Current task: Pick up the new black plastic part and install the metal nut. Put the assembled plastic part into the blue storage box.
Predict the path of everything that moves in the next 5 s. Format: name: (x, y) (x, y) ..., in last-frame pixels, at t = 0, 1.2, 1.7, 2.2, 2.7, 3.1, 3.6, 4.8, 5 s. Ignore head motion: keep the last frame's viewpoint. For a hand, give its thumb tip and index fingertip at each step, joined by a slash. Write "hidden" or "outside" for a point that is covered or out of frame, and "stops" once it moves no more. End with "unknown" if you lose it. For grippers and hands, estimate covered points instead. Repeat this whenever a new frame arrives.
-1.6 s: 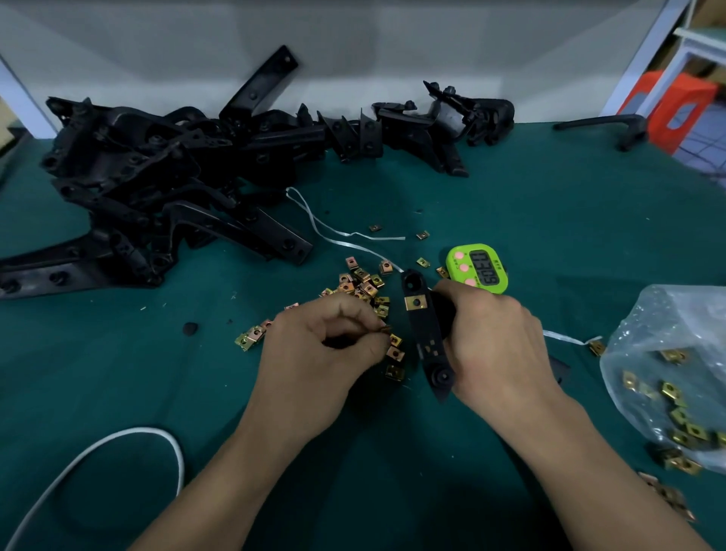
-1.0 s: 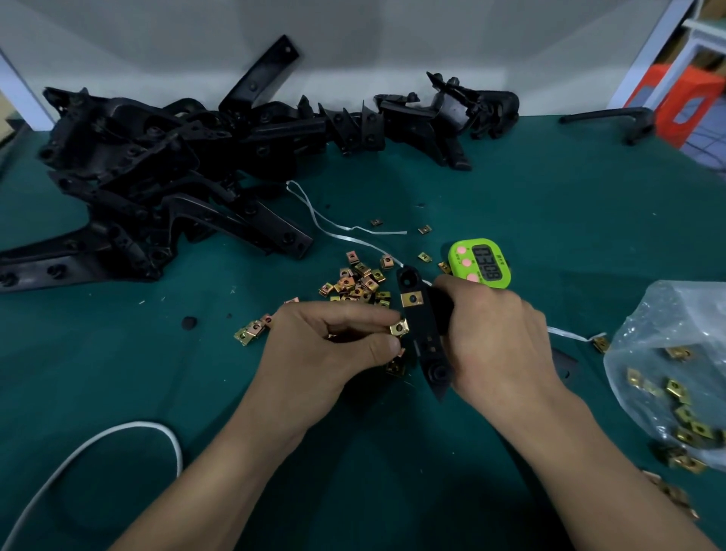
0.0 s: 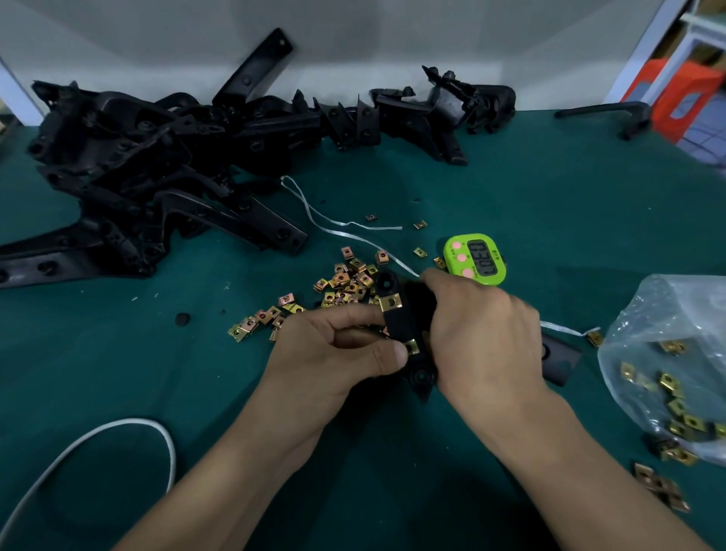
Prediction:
black plastic bracket: (413, 327) outside outside hidden hidden hidden hidden hidden hidden
black plastic bracket: (425, 128) (425, 128) (425, 128) (425, 128) (425, 128) (425, 128) (425, 128) (431, 148) (460, 143)
left hand: (407, 359)/(405, 325) outside outside (584, 221)/(639, 212) (343, 284)/(370, 283) (346, 330)/(323, 266) (328, 306)/(350, 287) (308, 159)/(277, 117) (318, 173)/(287, 122)
right hand: (453, 320)/(443, 315) outside outside outside (705, 423)/(692, 366) (607, 394)/(561, 371) (406, 251)/(373, 243) (454, 85)/(455, 93) (496, 90)/(488, 113)

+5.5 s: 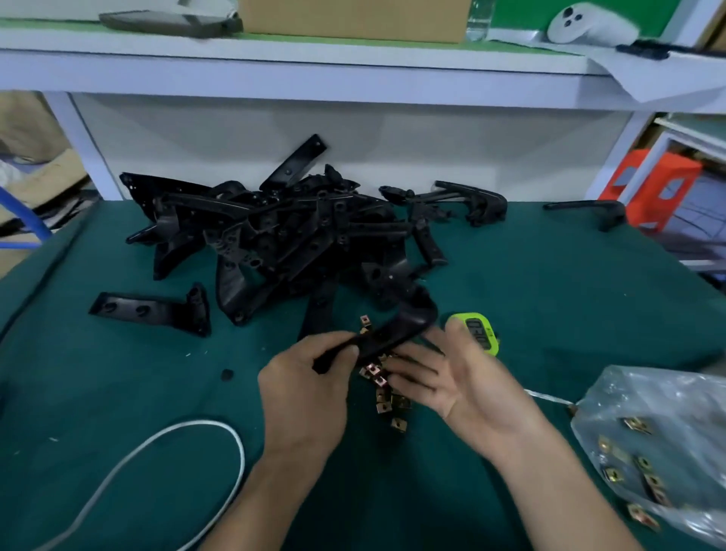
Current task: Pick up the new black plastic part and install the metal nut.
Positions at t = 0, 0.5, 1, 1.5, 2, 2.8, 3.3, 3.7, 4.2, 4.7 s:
black plastic bracket: (397, 324) (440, 370) (384, 350) (459, 365) (455, 356) (439, 404) (434, 406) (443, 399) (453, 374) (449, 375)
brass clip nut: hidden hidden hidden hidden hidden (386, 375) (388, 373) (369, 364) (369, 366) (392, 370)
left hand: (353, 345)/(364, 334) (407, 365)/(379, 298) (339, 338)/(361, 355) (387, 383)/(393, 373) (400, 398)/(396, 383) (384, 386)/(397, 380) (391, 381)/(397, 388) (367, 357)/(375, 358) (359, 353)/(369, 361) (395, 378)/(387, 374)
right hand: (443, 317)/(399, 330) (403, 395)/(393, 400) (499, 311)/(418, 323) (450, 314)/(444, 334) (438, 307)/(438, 328) (396, 376)/(401, 371) (393, 384)/(390, 381) (402, 365)/(403, 368) (436, 328)/(437, 342) (432, 331)/(433, 347)

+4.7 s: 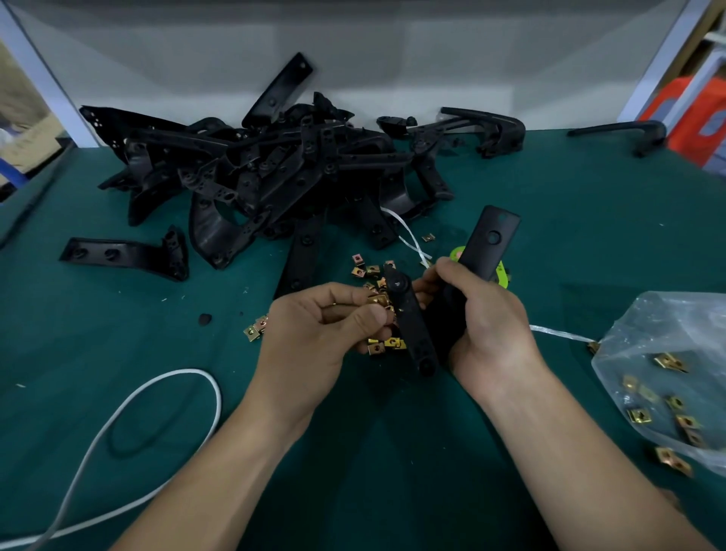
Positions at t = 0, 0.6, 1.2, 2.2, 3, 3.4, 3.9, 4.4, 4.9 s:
black plastic bracket: (448, 307) (447, 308) (447, 312) (431, 326) (441, 321) (452, 304) (456, 303) stops
brass clip nut: (380, 302) (381, 307) (383, 310) hidden (412, 331) (415, 297) (418, 296) stops
left hand: (383, 310)/(376, 308) (377, 310)/(391, 321) (378, 315)/(387, 298) (419, 354)/(407, 357) (412, 334)/(413, 354) (363, 316)/(372, 299) (374, 318)/(380, 326) (404, 349)/(417, 339) (406, 326)/(423, 355)
right hand: (430, 262)/(430, 277) (428, 263)/(426, 280) (427, 265)/(428, 280) (405, 279)/(402, 296) (422, 269)/(424, 292) (437, 258)/(444, 272) (440, 258)/(448, 274) stops

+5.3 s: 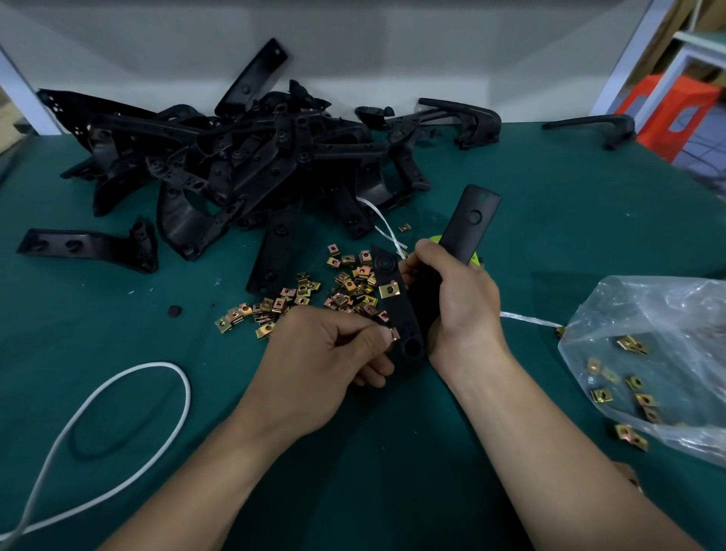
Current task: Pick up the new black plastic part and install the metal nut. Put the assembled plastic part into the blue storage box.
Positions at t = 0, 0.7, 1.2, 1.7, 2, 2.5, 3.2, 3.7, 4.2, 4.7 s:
black plastic bracket: (424, 293) (415, 297) (415, 300) (421, 299) (418, 297) (509, 250) outside hidden hidden hidden
black plastic bracket: hidden hidden (397, 176) (397, 176) (397, 176) (397, 176) (397, 176) (397, 176) (397, 176) (375, 163)
left hand: (384, 326)/(394, 354) (392, 306)/(396, 347) (392, 323)/(397, 347) (411, 341)/(395, 288) (410, 333)/(423, 285) (452, 267)/(489, 241) outside outside (341, 271)/(347, 246) (291, 330)/(307, 310)
right hand: (412, 244)/(414, 253) (397, 255)/(403, 272) (392, 262)/(402, 281) (407, 258)/(412, 270) (409, 259)/(413, 272) (471, 269)/(471, 233) outside outside (446, 264)/(436, 258) (365, 156)/(390, 148)

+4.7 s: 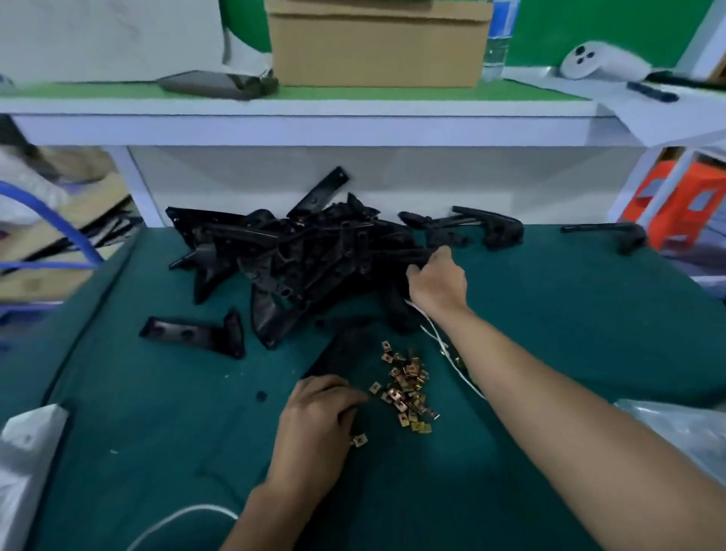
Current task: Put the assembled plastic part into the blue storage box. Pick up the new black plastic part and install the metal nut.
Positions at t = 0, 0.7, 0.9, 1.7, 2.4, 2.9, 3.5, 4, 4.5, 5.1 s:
black plastic bracket: (417, 267) (452, 297) (450, 338) (444, 375) (443, 377) (440, 378) (435, 381) (427, 388) (476, 358) (464, 363)
brass clip nut: hidden hidden (332, 396) (380, 407) (403, 403) (401, 404) (398, 409) (400, 418) (457, 359) (441, 368)
left hand: (351, 418)/(367, 401) (349, 389)/(359, 384) (352, 388)/(356, 380) (388, 414)/(383, 396) (399, 410)/(407, 402) (396, 402)/(401, 399) (403, 421)/(398, 399) (407, 429)/(402, 395) (413, 435)/(419, 390) (394, 405)/(399, 414)
right hand: (412, 267)/(432, 259) (450, 316)/(438, 289) (435, 349)/(426, 335) (423, 358)/(428, 373) (423, 358)/(423, 373) (418, 359)/(420, 373) (411, 362)/(410, 374) (407, 374)/(415, 390) (459, 352)/(466, 368) (442, 355)/(458, 377)

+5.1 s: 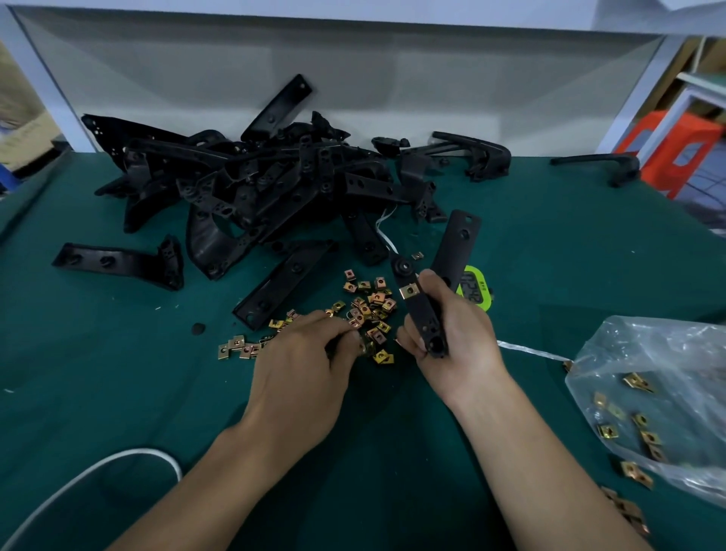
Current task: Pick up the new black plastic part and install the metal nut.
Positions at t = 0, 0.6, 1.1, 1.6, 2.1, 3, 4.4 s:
black plastic bracket: (437, 290) (425, 291) (417, 294) (413, 300) (418, 300) (417, 301) (403, 299)
brass clip nut: (410, 291) (392, 300) (382, 305) (372, 305) (383, 298) (381, 302) (373, 309)
brass clip nut: hidden (375, 347) (383, 342) (381, 353) (382, 351) (388, 349) (393, 348)
left hand: (354, 333)/(359, 343) (374, 356)/(381, 338) (378, 339)/(389, 331) (374, 326)/(390, 369) (377, 333)/(394, 355) (388, 349)/(396, 358) (390, 352)/(384, 374)
right hand: (411, 278)/(429, 298) (403, 280)/(412, 296) (398, 277)/(399, 294) (401, 273)/(401, 295) (411, 276)/(409, 298) (414, 273)/(407, 302) (380, 289)/(382, 310)

